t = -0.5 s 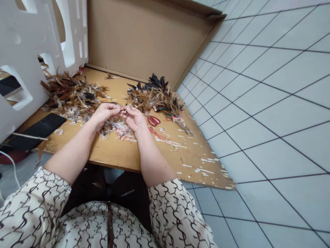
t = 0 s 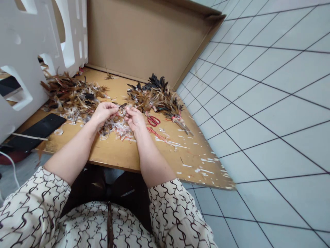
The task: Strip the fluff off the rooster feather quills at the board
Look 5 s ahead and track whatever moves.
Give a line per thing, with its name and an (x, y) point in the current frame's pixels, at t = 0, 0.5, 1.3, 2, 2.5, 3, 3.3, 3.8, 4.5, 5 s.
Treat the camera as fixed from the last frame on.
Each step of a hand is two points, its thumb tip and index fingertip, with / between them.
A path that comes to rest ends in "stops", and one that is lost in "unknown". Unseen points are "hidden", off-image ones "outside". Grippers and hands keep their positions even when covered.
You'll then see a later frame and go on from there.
small dark feather: (123, 107) (122, 106) (122, 106) (121, 105) (125, 105) (124, 105) (124, 105) (125, 106) (126, 100) (125, 105)
left hand: (122, 110)/(118, 110) (123, 113)/(120, 112) (126, 113)/(121, 112) (124, 113)/(121, 114) (95, 103)/(96, 99) (99, 103)/(100, 101) (105, 103)/(106, 99) (100, 99)/(101, 88) (88, 104)/(91, 102) (87, 119)/(89, 119)
right hand: (123, 108)/(127, 109) (119, 108)/(124, 112) (120, 108)/(125, 111) (118, 108)/(121, 111) (121, 108)/(126, 111) (121, 109)/(126, 111) (120, 109)/(126, 112) (121, 109)/(127, 111) (124, 100)/(128, 102) (122, 107)/(127, 108)

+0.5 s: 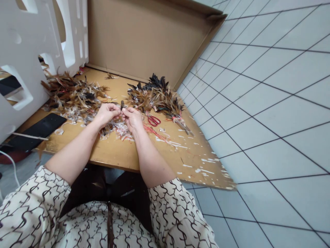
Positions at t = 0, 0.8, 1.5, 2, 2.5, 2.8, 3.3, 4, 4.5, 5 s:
small dark feather: (122, 105) (122, 106) (121, 105) (125, 105) (125, 105) (124, 105) (125, 105) (126, 100) (126, 105) (124, 104)
left hand: (123, 112)/(120, 112) (126, 112)/(121, 112) (125, 113)/(121, 114) (96, 103)/(96, 98) (99, 102)/(100, 101) (105, 103)/(107, 99) (101, 98)/(101, 88) (89, 104)/(92, 102) (87, 119)/(90, 119) (101, 108)/(106, 107)
right hand: (120, 108)/(124, 112) (120, 108)/(125, 111) (118, 108)/(121, 111) (122, 108)/(127, 111) (121, 109)/(126, 111) (120, 108)/(126, 112) (121, 109)/(127, 111) (124, 100)/(128, 102) (123, 107)/(127, 108) (121, 106)/(125, 111)

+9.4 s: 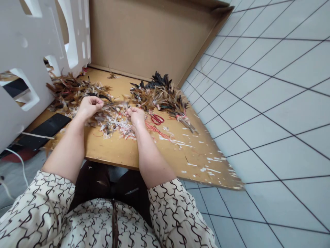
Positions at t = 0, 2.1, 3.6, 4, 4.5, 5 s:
brown feather with grey fluff: (107, 104) (111, 107) (115, 110) (115, 110) (112, 108) hidden
right hand: (126, 109)/(126, 112) (116, 117)/(114, 120) (116, 112)/(117, 114) (115, 112)/(116, 114) (116, 114)/(117, 116) (122, 111)/(124, 114)

